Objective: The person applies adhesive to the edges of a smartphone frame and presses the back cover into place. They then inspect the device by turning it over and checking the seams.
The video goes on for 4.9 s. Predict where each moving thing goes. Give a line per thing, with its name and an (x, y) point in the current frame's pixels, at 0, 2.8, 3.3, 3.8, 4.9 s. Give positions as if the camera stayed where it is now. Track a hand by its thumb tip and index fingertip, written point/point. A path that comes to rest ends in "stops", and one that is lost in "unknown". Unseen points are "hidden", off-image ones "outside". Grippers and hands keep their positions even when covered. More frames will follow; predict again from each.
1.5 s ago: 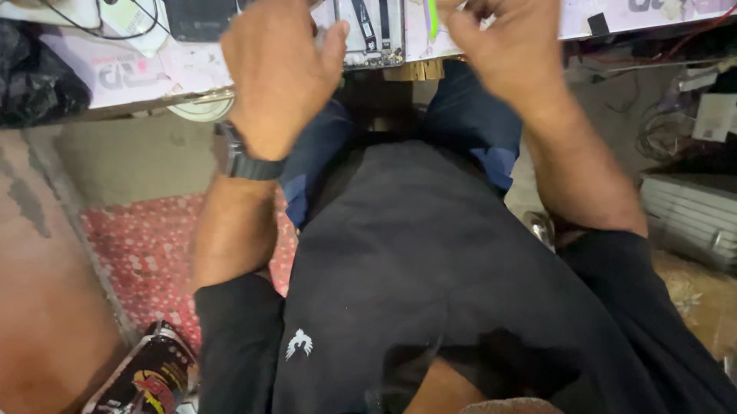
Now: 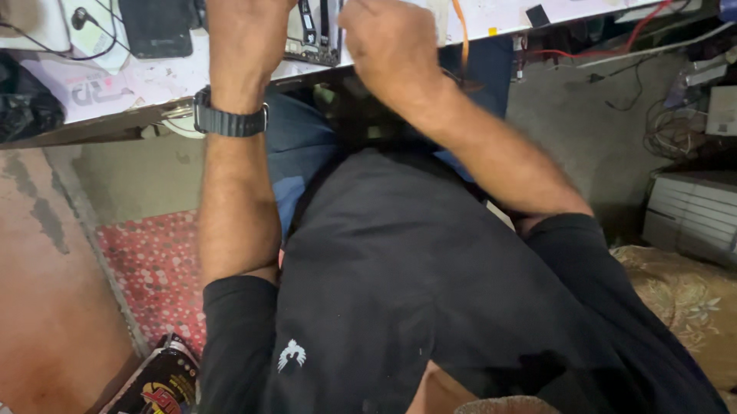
opened smartphone: (311, 14) (132, 77) (132, 82) (139, 86) (102, 105)
black phone battery with orange strip: hidden (205, 29) (194, 24) (181, 17) hidden
left hand: outside (98, 93)/(132, 40) (100, 100)/(122, 45) (109, 103)/(130, 47) (74, 124)/(93, 64)

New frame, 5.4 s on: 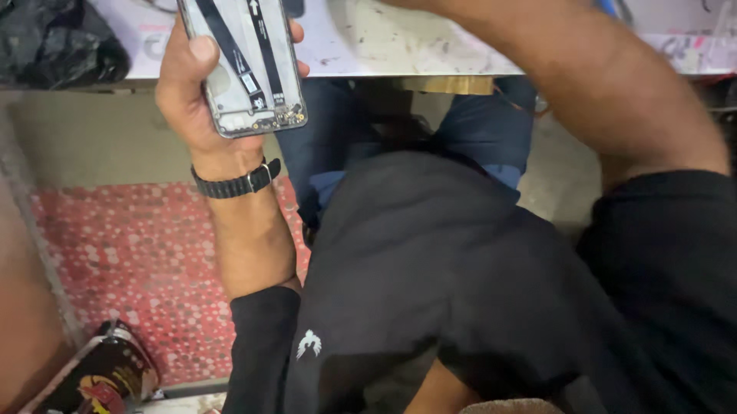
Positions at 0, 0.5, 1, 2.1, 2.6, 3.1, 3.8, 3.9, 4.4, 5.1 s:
opened smartphone: (242, 46) (388, 32) outside outside outside outside (476, 7) (476, 9) (484, 22) (492, 23)
left hand: (202, 41)/outside outside outside (402, 24)/outside (419, 37)/outside (454, 39)/outside (475, 50)/outside (473, 51)/outside (469, 51)/outside (464, 56)/outside

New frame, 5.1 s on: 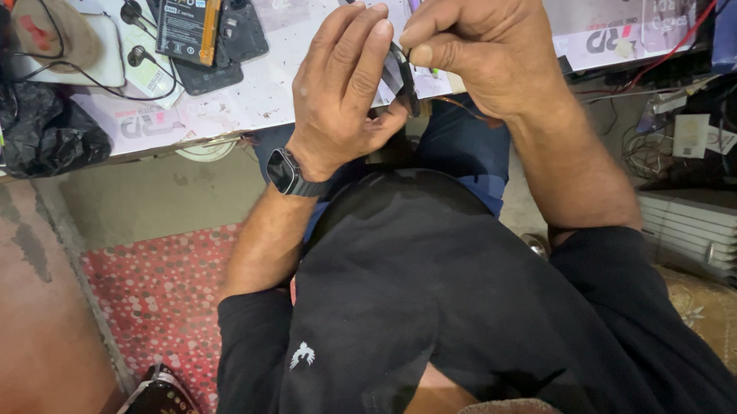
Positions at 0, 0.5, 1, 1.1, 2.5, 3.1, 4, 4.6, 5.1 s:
opened smartphone: (394, 60) (400, 62) (402, 64) (400, 65) (398, 67) (370, 51) (363, 46) (364, 47) (370, 49)
left hand: (387, 89)/(385, 22) (392, 93)/(394, 21) (390, 99)/(403, 30) (385, 94)/(406, 34) (388, 86)/(402, 35) (382, 79)/(397, 38) (365, 75)/(389, 37) (367, 76)/(391, 36) (368, 81)/(398, 35)
right hand: (418, 54)/(417, 46) (425, 50)/(416, 47) (424, 58)/(417, 53) (425, 60)/(420, 50) (428, 70)/(431, 70) (424, 69)/(413, 53) (432, 57)/(418, 49) (422, 63)/(423, 61) (419, 60)/(425, 47)

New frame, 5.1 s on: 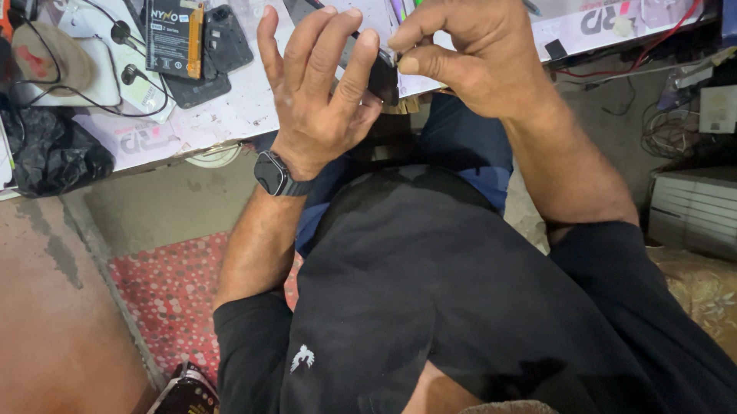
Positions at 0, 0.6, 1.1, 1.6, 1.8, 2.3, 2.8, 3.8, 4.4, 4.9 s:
opened smartphone: (349, 51) (356, 51) (363, 51) (364, 50) (362, 54) (361, 54) (360, 54) (355, 52) (335, 50) (309, 57)
tiny black phone part: (391, 55) (397, 54) (404, 59) (407, 61) (407, 63) (406, 66) hidden hidden hidden hidden
right hand: (399, 58)/(403, 45) (404, 59)/(407, 51) (407, 60)/(408, 52) (412, 64)/(413, 54) (413, 72)/(414, 59) (406, 79)/(410, 60) (406, 80)/(403, 48) (400, 68)/(411, 65) (404, 43)/(402, 49) unknown

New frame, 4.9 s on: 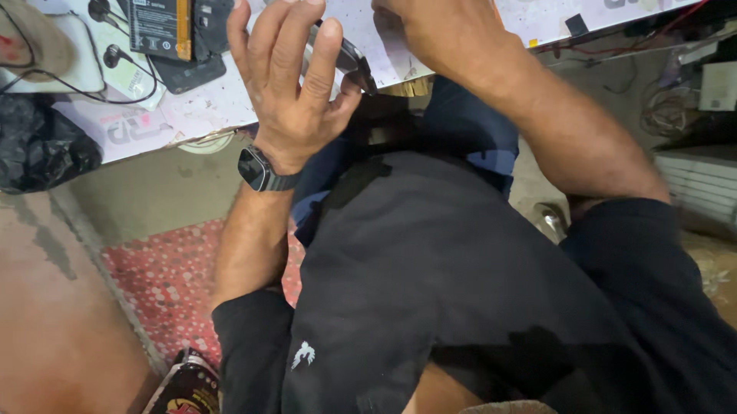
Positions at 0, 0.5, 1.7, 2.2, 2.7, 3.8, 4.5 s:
opened smartphone: (316, 37) (311, 37) (320, 35) (347, 51) (303, 7) (353, 65) (353, 65)
left hand: (335, 70)/(332, 25) (329, 67)/(332, 27) (332, 69)/(335, 28) (323, 68)/(352, 15) (327, 70)/(370, 36) outside outside

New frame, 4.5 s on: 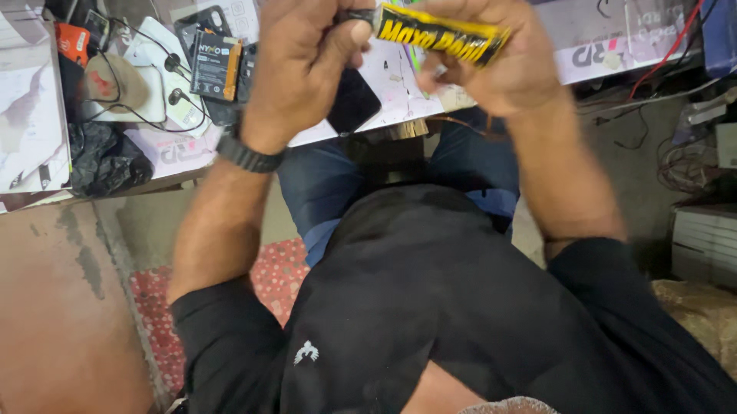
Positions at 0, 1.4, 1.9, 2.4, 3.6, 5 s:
yellow and black adhesive tube: (440, 37) (528, 70) (557, 67) (504, 14) (451, 29) (459, 9)
left hand: (368, 26)/(370, 10) (392, 71)/(369, 62) unknown
right hand: (452, 64)/(427, 13) (501, 74)/(510, 81) (552, 58)/(552, 77) (490, 22)/(475, 25) (428, 50)/(448, 2) (431, 38)/outside

